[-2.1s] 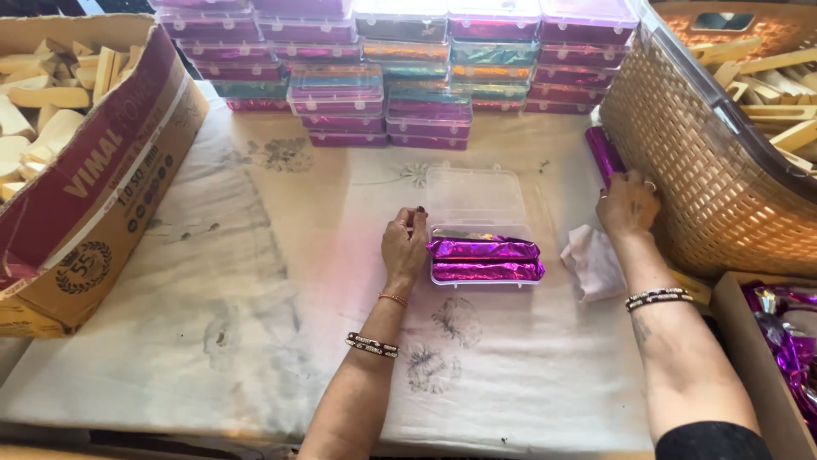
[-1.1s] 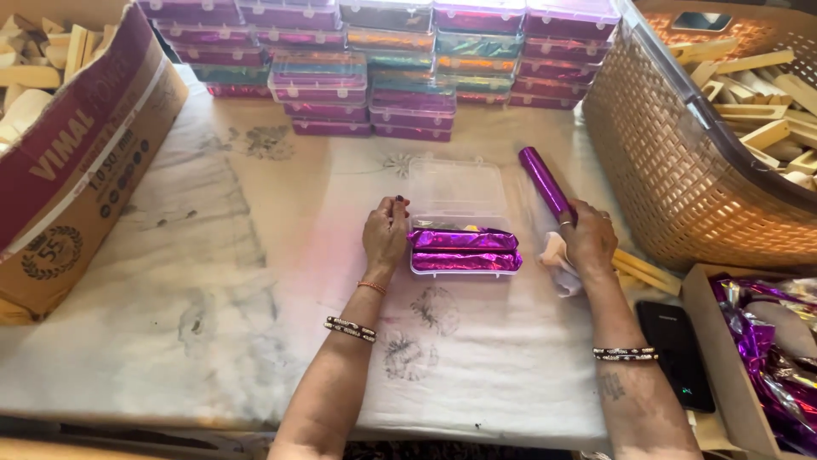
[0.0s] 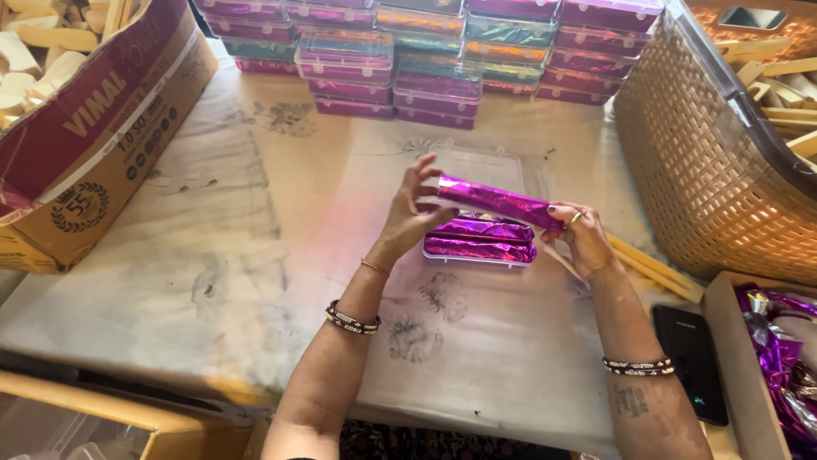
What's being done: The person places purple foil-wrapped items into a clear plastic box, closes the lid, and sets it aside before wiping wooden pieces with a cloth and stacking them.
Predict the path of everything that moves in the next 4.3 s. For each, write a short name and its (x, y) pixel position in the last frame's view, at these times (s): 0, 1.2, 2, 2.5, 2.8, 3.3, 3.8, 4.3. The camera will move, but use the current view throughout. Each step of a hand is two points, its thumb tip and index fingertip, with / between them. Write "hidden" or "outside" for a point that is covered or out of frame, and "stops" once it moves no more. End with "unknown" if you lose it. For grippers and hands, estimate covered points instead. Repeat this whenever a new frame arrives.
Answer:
purple foil-wrapped roll: (498, 203) (484, 203) (479, 213) stops
left hand: (458, 212)/(438, 153) (447, 212)/(443, 188) (439, 209)/(437, 202) (438, 206)/(436, 201) (436, 205)/(434, 202) (434, 203)/(434, 198) (424, 197)/(400, 177) (436, 205)/(420, 176)
right hand: (555, 210)/(542, 211) (525, 219)/(525, 194) (519, 214)/(522, 203) (518, 212)/(520, 204) (517, 211)/(519, 202) stops

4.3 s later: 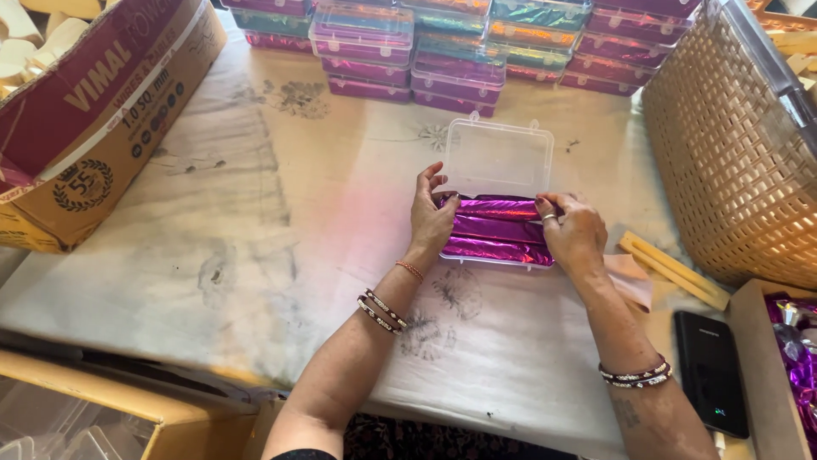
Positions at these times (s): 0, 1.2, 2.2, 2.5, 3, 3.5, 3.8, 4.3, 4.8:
left hand: (457, 196)/(441, 164) (457, 196)/(438, 162) (459, 204)/(433, 163) (459, 203)/(433, 162) (459, 202)/(435, 164) (447, 186)/(446, 171) (450, 188)/(447, 171) (459, 190)/(457, 171) (437, 176)/(459, 176)
right hand: (541, 201)/(542, 198) (545, 206)/(543, 199) (560, 201)/(548, 204) (560, 206)/(550, 209) (556, 210)/(550, 205) (565, 197)/(550, 200) (562, 206)/(555, 198) (546, 216)/(541, 209) (602, 195)/(564, 185)

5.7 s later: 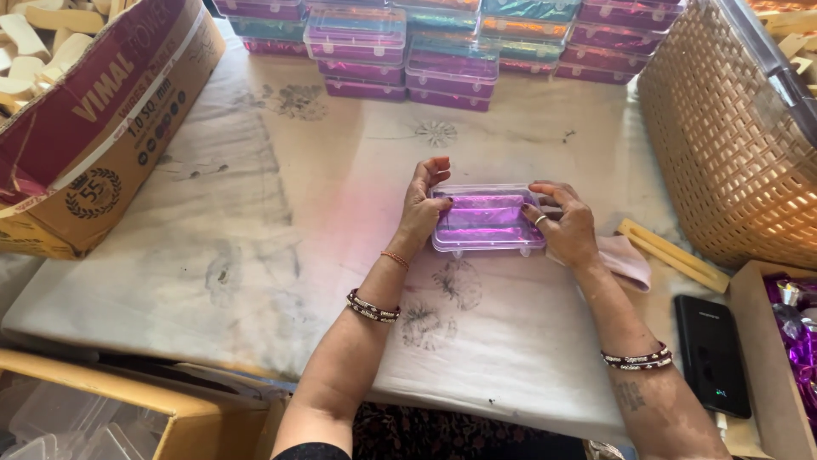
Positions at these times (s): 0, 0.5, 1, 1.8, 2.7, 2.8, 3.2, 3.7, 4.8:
clear plastic box with hinged lid: (488, 220) (483, 216) (499, 198) (506, 202) (503, 177) (507, 181) (500, 181) (475, 108) (462, 45)
left hand: (448, 203)/(448, 161) (437, 185)/(432, 159) (477, 199)/(475, 177) (456, 188)/(443, 174) (458, 188)/(437, 155) (461, 187)/(441, 164) (459, 189)/(442, 163) (423, 121)/(413, 106) (436, 64)/(438, 72)
right hand: (526, 208)/(531, 188) (486, 236)/(499, 208) (496, 232)/(501, 191) (568, 185)/(564, 185) (553, 190)/(560, 165) (561, 186)/(563, 169) (577, 180)/(558, 173) (570, 176)/(538, 183) (558, 181)/(535, 193)

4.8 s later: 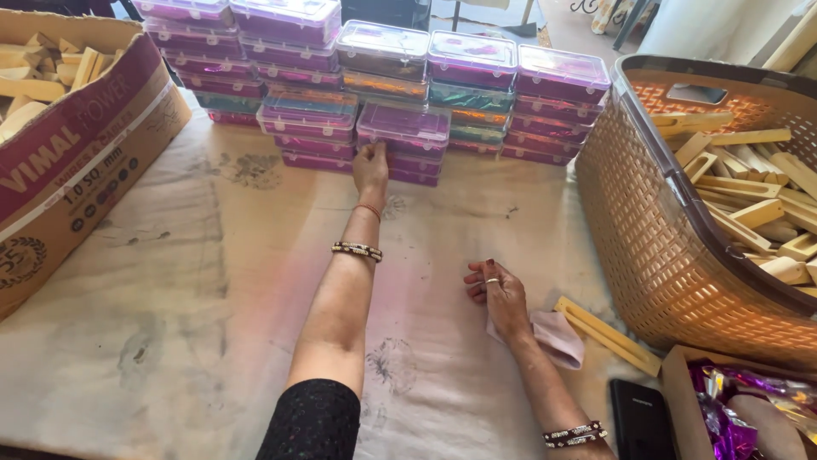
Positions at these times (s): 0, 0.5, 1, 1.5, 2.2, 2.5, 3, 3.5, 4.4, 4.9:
pale pink cloth: (551, 336) (551, 336) (551, 336) (551, 336) (551, 336) (563, 353) stops
left hand: (381, 143)/(385, 149) (429, 231)/(420, 205) (438, 303)/(437, 267) (445, 350)/(449, 309) (473, 339)/(479, 300) (551, 332)/(548, 285) (556, 340)/(558, 312) stops
right hand: (490, 261)/(471, 270) (492, 263)/(475, 271) (494, 264)/(478, 272) (481, 286)/(479, 281) (803, 228)/(807, 229) (740, 261)/(745, 248) (798, 272)/(783, 254) (767, 292)/(761, 259) (736, 283)/(719, 218) (746, 292)/(729, 228)

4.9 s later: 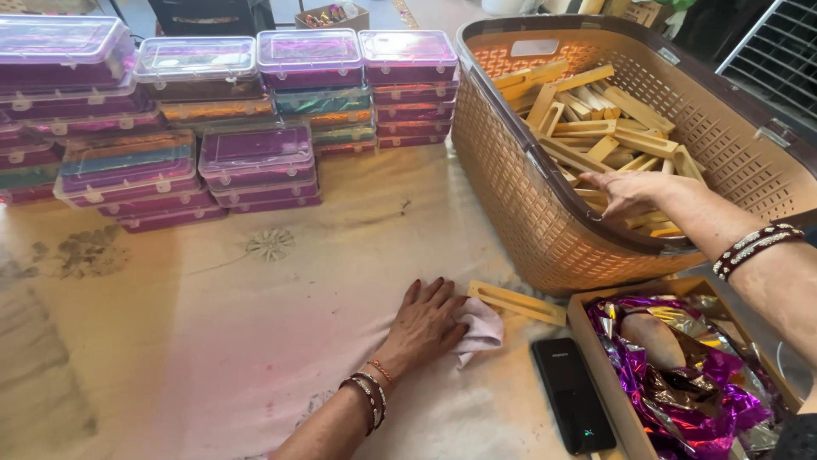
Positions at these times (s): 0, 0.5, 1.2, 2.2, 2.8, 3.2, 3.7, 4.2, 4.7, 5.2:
pale pink cloth: (476, 327) (478, 327) (481, 326) (482, 328) (472, 340) (444, 358) stops
pair of slotted wooden pieces: hidden hidden (632, 123) (621, 139) (628, 147) (629, 94) (419, 282) (407, 301) (412, 303) (414, 305)
left hand: (464, 328)/(462, 298) (466, 328)/(464, 298) (466, 328)/(465, 298) (467, 326)/(467, 298) (460, 325)/(461, 299) (451, 313)/(447, 282) (417, 287)/(419, 262) (414, 280)/(421, 276) (413, 286)/(411, 269) (419, 293)/(416, 280)
right hand: (604, 221)/(580, 167) (605, 226)/(596, 182) (626, 179)/(625, 175) (627, 178)/(639, 177) (643, 164)/(645, 157) (666, 127)/(665, 124) (456, 298)/(459, 283) (543, 156)/(547, 159) (645, 249)/(628, 231) (668, 275)/(658, 266)

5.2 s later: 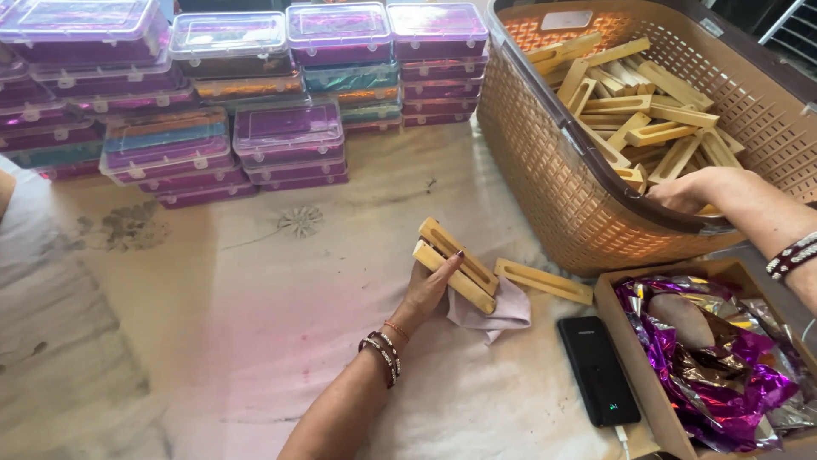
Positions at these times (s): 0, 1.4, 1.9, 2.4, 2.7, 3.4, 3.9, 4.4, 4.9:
pair of slotted wooden pieces: (456, 266) (456, 266) (459, 266) (462, 269) (457, 276) (432, 304) stops
bunch of three slotted wooden pieces: hidden (687, 103) (726, 94) (729, 95) (743, 72) (458, 175) (426, 229) (423, 241) (413, 238)
left hand: (458, 257)/(453, 245) (449, 248)/(418, 217) (450, 250)/(413, 217) (442, 243)/(429, 217) (425, 237)/(429, 220) (423, 236)/(401, 218) (391, 224)/(398, 222) (396, 228)/(404, 221) (414, 230)/(415, 224)
right hand: (701, 244)/(690, 236) (687, 98)/(710, 84) (767, 57)/(759, 73) (773, 59)/(753, 71) (777, 73)/(779, 60) (506, 164)/(491, 156) (472, 212)/(454, 209) (492, 202)/(483, 205) (424, 234)/(420, 214)

